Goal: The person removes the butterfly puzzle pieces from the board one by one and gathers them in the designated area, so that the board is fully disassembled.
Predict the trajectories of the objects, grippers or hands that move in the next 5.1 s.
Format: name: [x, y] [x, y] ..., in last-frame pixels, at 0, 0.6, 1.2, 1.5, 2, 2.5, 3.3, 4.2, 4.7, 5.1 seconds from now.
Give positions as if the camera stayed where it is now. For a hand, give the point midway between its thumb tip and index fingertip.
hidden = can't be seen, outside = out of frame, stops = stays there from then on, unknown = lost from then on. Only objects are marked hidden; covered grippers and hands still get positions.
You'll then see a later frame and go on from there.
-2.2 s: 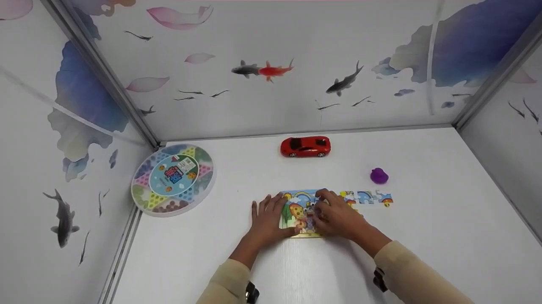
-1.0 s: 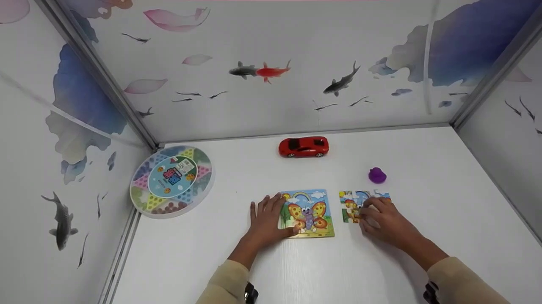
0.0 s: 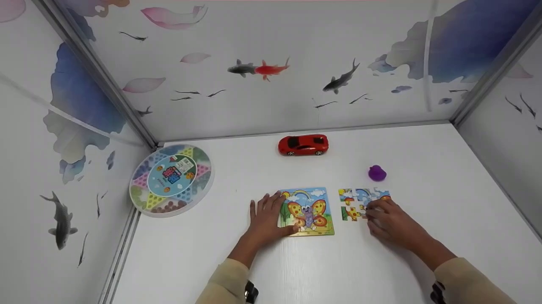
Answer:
right hand: [368, 220] [367, 220] [363, 216] [346, 215] [321, 215] [315, 213] [317, 211] [317, 213] [316, 212] [320, 210]

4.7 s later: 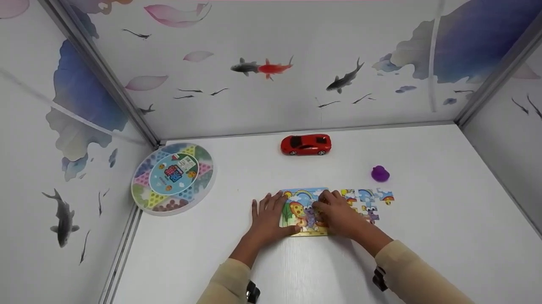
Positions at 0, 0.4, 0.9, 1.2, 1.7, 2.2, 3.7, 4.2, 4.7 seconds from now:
yellow wing puzzle piece: [319, 209] [323, 208] [344, 205] [361, 206] [384, 210] [390, 212] stops
right hand: [318, 213] [322, 211] [343, 205] [361, 207] [382, 211] [388, 216] [381, 213] [335, 214] [297, 222]

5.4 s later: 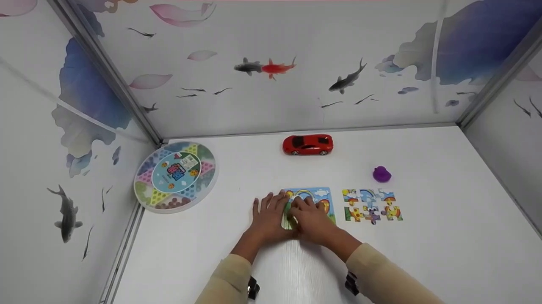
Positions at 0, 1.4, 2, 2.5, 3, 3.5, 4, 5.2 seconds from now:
green corner puzzle piece: [290, 224] [290, 223] [290, 224] [292, 222] [296, 222] [320, 221] [347, 228] [354, 233]
right hand: [294, 224] [294, 220] [294, 221] [293, 224] [295, 227] [323, 227] [349, 235] [358, 241]

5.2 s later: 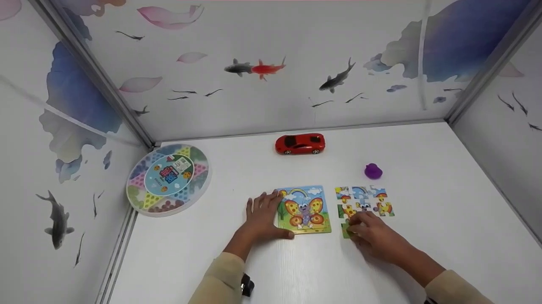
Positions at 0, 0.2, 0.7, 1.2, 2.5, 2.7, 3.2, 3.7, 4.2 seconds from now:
butterfly lower body puzzle piece: [305, 223] [305, 223] [305, 223] [305, 223] [301, 222] [301, 222] [302, 222] [306, 221] [332, 220]
right hand: [351, 237] [350, 236] [328, 221] [305, 220] [303, 222] [303, 222] [303, 224] [311, 221] [337, 224]

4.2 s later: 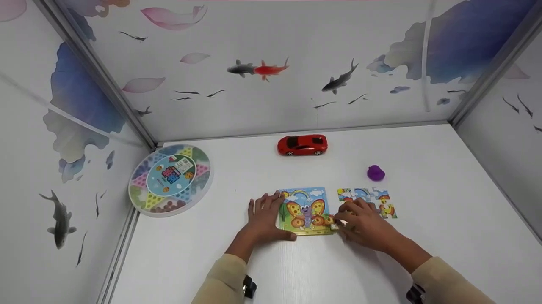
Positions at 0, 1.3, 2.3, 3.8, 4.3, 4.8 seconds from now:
butterfly lower body puzzle piece: [334, 222] [369, 231] hidden [374, 230] stops
right hand: [339, 226] [374, 237] [341, 220] [314, 224] stops

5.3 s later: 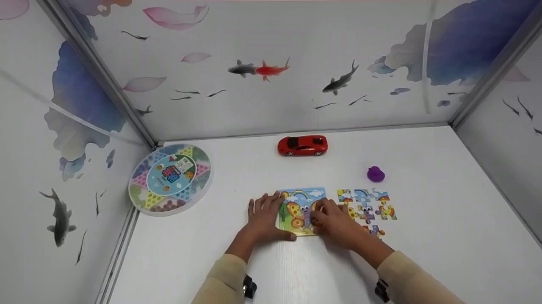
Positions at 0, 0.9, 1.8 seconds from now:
orange and green corner puzzle piece: [317, 223] [329, 224] [391, 230]
right hand: [313, 224] [329, 222] [388, 231]

